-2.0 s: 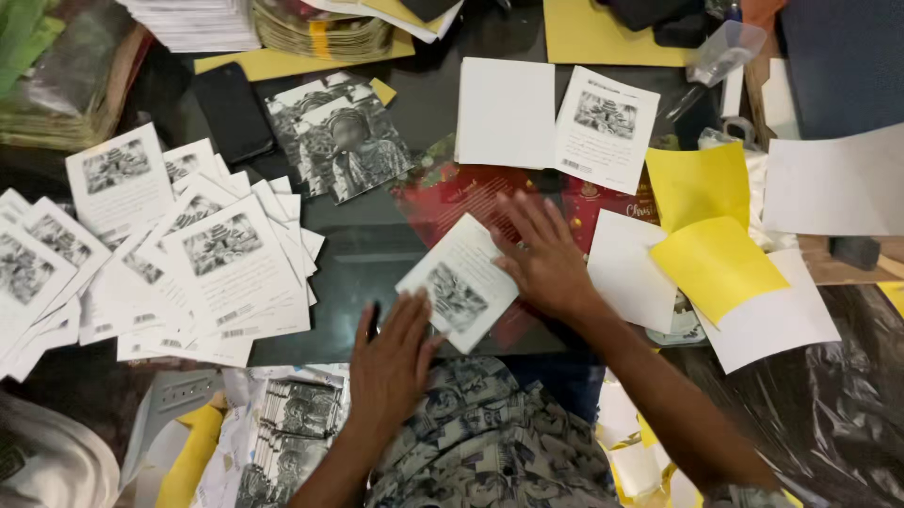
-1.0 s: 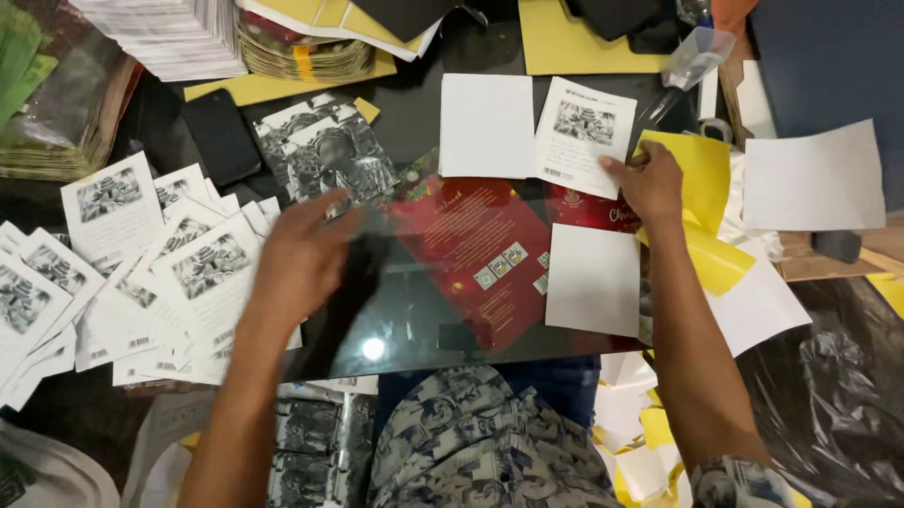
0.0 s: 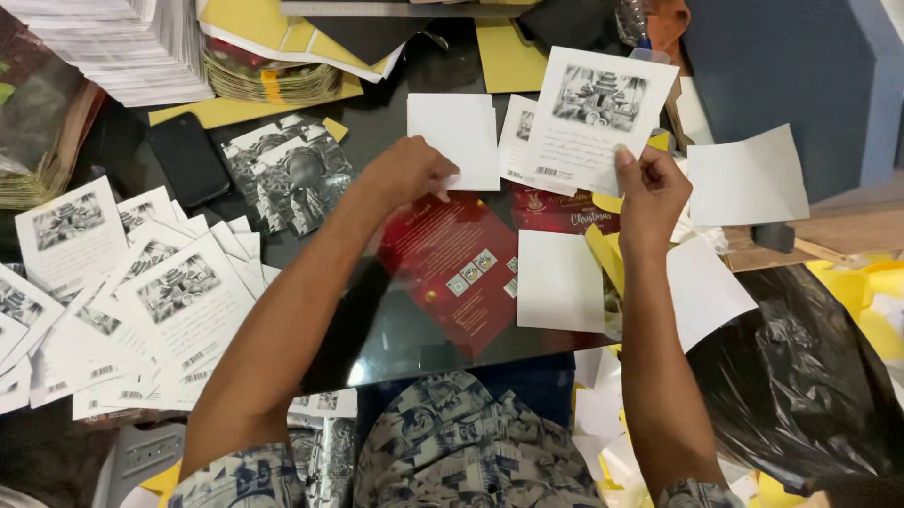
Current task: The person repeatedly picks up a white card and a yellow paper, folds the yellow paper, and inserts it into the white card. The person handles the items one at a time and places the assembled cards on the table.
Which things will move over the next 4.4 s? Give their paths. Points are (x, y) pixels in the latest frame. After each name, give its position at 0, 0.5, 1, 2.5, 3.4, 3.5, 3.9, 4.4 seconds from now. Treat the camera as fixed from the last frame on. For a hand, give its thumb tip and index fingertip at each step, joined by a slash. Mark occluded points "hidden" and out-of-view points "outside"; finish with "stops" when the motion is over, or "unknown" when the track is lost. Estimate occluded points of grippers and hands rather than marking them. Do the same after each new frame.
temple picture sticker with barcode: (596, 121) (585, 161) (567, 192) (476, 273) (504, 305) (506, 304) (506, 288) (512, 292)
blank white card: (453, 140) (454, 142) (453, 142) (483, 269) stops
left hand: (449, 199)/(452, 186) (440, 195)/(445, 172) (438, 189)/(441, 162) (456, 321)/(449, 316) (476, 338)/(498, 328) (476, 339)/(499, 330) (476, 343)/(502, 327) (497, 335)/(496, 317)
right hand: (621, 152)/(625, 152) (612, 191)/(617, 194) (593, 216)/(597, 214) (482, 332)/(478, 325) (503, 341)/(502, 346) (501, 341)/(504, 346) (506, 341)/(500, 342) (499, 340)/(490, 335)

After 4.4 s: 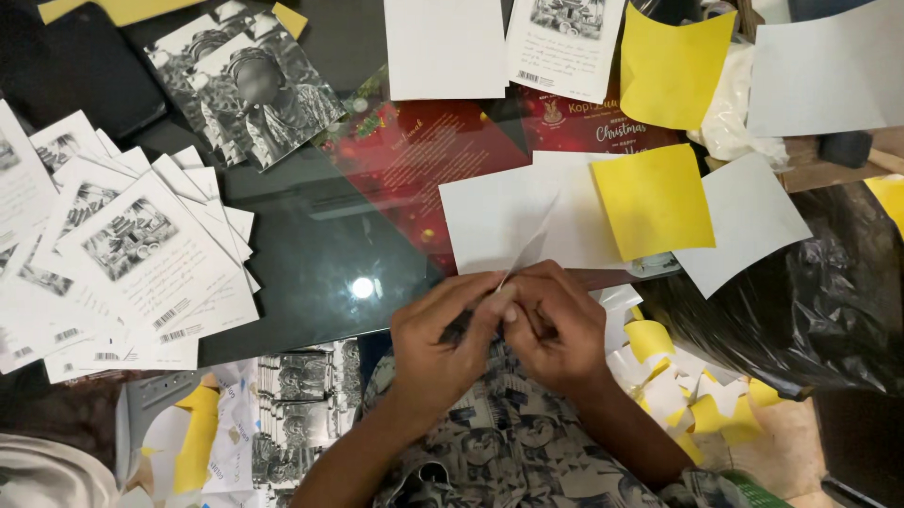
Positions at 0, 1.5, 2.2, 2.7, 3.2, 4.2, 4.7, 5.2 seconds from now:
temple picture sticker with barcode: (527, 247) (460, 228) (607, 353) (504, 289) (491, 266) (500, 282) (500, 290) (503, 310)
left hand: (507, 297)/(505, 274) (482, 281)/(485, 275) (563, 299)/(566, 316) (464, 269)/(467, 251) (429, 233)/(448, 248) (435, 230)/(446, 243) (434, 236)/(445, 248) (428, 242)/(434, 243)
right hand: (510, 302)/(499, 294) (547, 329)/(569, 324) (666, 307)/(662, 298) (547, 263)/(596, 237) (551, 222)/(546, 233) (537, 218)/(537, 233) (536, 219)/(537, 237) (519, 221)/(515, 199)

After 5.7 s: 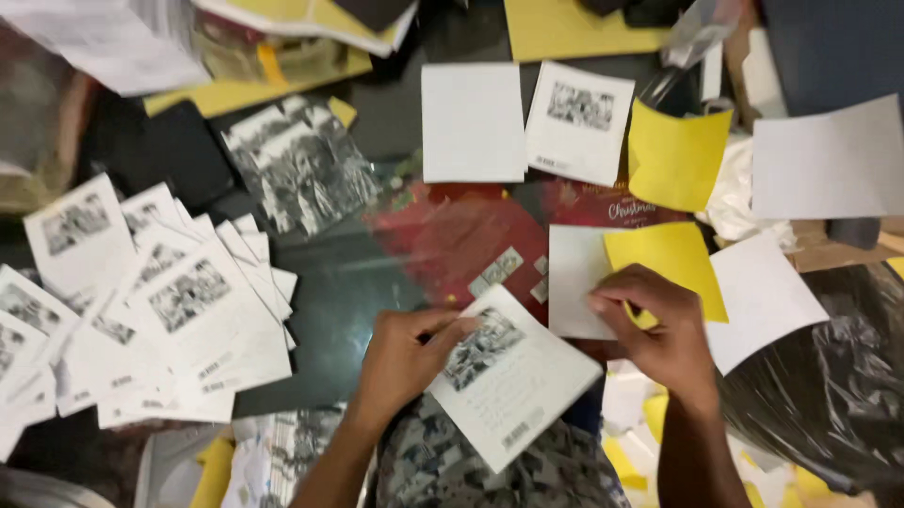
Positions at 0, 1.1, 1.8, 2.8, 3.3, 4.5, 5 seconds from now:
temple picture sticker with barcode: (506, 374) (474, 320) (483, 315) (476, 314) (199, 314) stops
temple picture sticker with barcode: (578, 123) (578, 123) (578, 123) (578, 123) (453, 341) (488, 322) (499, 326)
black-and-white portrait card: (319, 176) (319, 176) (319, 176) (319, 176) (307, 180) (477, 287) (477, 287)
yellow backing paper: (667, 268) (728, 240) (761, 169) stops
white backing paper: hidden (616, 261) (654, 255) stops
left hand: (474, 326)/(476, 318) (465, 376)/(519, 316) (472, 367)/(449, 306) (452, 347)/(456, 306) (367, 246)/(331, 208) (501, 373)/(499, 356) (521, 383)/(520, 370)
right hand: (591, 297)/(588, 303) (650, 248)/(667, 224) (442, 354)/(443, 302) (498, 295)/(490, 270) (484, 389)/(474, 385) (511, 361)/(509, 364) (520, 370)/(515, 376)

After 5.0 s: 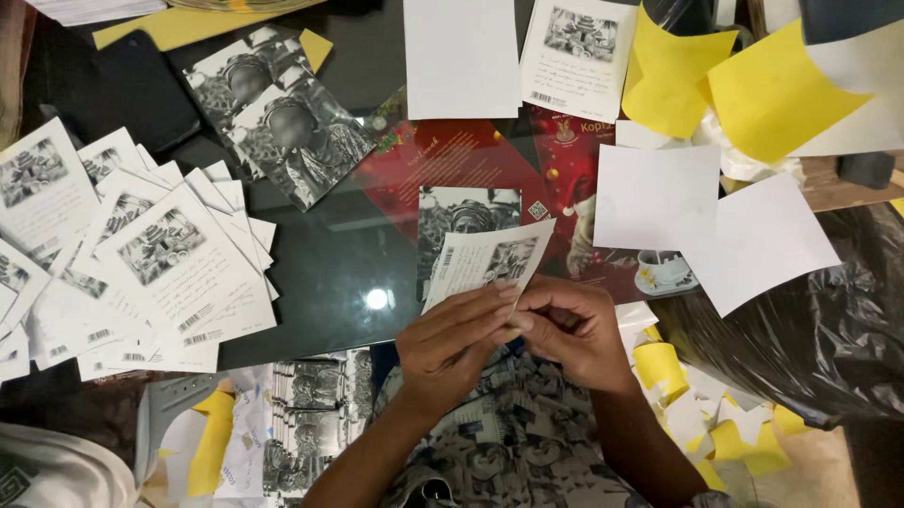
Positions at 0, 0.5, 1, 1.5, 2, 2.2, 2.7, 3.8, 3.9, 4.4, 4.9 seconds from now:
temple picture sticker with barcode: (489, 268) (479, 262) (491, 272) (523, 255) (472, 287) (493, 325) (577, 343) (506, 303) stops
black-and-white portrait card: (469, 231) (469, 231) (469, 231) (469, 231) (469, 231) (469, 231) (471, 262) hidden hidden hidden hidden
yellow backing paper: hidden hidden (497, 306) (512, 269) (537, 296) (505, 328) hidden hidden hidden hidden hidden
left hand: (512, 326)/(511, 312) (517, 325)/(518, 309) (482, 293)/(487, 280) (510, 346)/(494, 352) (523, 334)/(511, 338) (520, 348)/(499, 285) (460, 280)/(485, 248) (432, 247)/(447, 266) (431, 248)/(446, 267) (435, 248)/(449, 262) (435, 246)/(447, 270)
right hand: (512, 314)/(506, 321) (525, 300)/(508, 309) (517, 311)/(513, 306) (541, 324)/(548, 314) (550, 308)/(546, 308) (530, 338)/(517, 336) (603, 319)/(662, 285) (541, 240)/(540, 251) (542, 240)/(540, 253) (546, 243)/(542, 261) (543, 235)/(549, 256)

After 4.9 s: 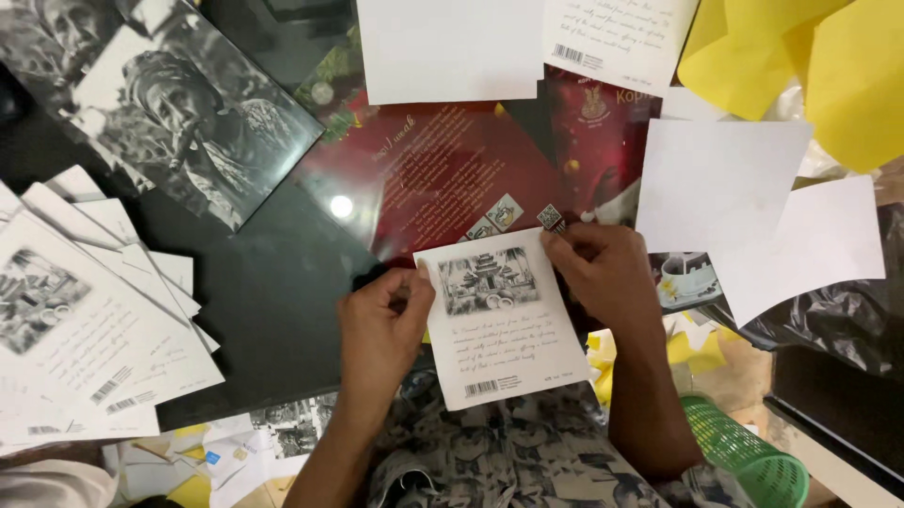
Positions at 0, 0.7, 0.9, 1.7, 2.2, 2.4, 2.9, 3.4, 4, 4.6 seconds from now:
temple picture sticker with barcode: (500, 319) (452, 325) (454, 301) (486, 288) (484, 294) (492, 291) (486, 290) (491, 270) (459, 328) (84, 380)
temple picture sticker with barcode: (619, 28) (619, 28) (619, 28) (619, 28) (619, 28) (619, 28) (619, 28) (619, 28) (619, 28) outside
yellow backing paper: hidden hidden (513, 280) (752, 307) stops
left hand: (420, 272)/(436, 299) (405, 345)/(370, 306) (437, 331)/(429, 302) (466, 345)/(432, 295) (466, 348)/(426, 301) (464, 342)/(425, 297) (482, 362)/(423, 296) (477, 357)/(429, 290) (465, 365)/(525, 356) (199, 384)/(241, 334)
right hand: (553, 239)/(558, 263) (651, 289)/(649, 299) (505, 304)/(512, 286) (574, 312)/(564, 270) (508, 306)/(482, 283) (437, 346)/(420, 311) (540, 293)/(532, 254) (519, 299)/(511, 272) (557, 323)/(544, 293) outside

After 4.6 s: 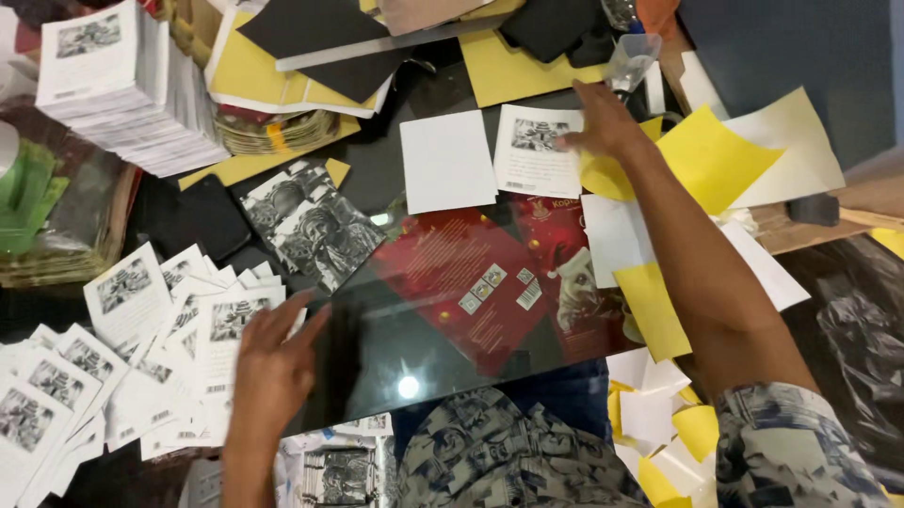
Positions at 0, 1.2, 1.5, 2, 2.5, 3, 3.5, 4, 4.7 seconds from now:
temple picture sticker with barcode: (540, 150) (456, 306) (512, 312) (520, 310) (492, 305) (500, 303) (527, 313) (459, 303) (620, 395)
left hand: (296, 356)/(326, 309) (501, 355)/(497, 334) (480, 365)/(485, 344) (479, 371)/(488, 357) (469, 372)/(481, 350) (471, 364)/(467, 332) (491, 351)/(486, 330) (485, 340)/(485, 333) (546, 350)/(557, 348)
right hand: (557, 147)/(576, 79) (520, 309)/(500, 324) (505, 347)/(499, 351) (500, 364)/(492, 361) (501, 351)/(496, 358) (484, 348)/(480, 352) (488, 346)/(479, 346) (503, 369)/(511, 363) (668, 340)/(649, 351)

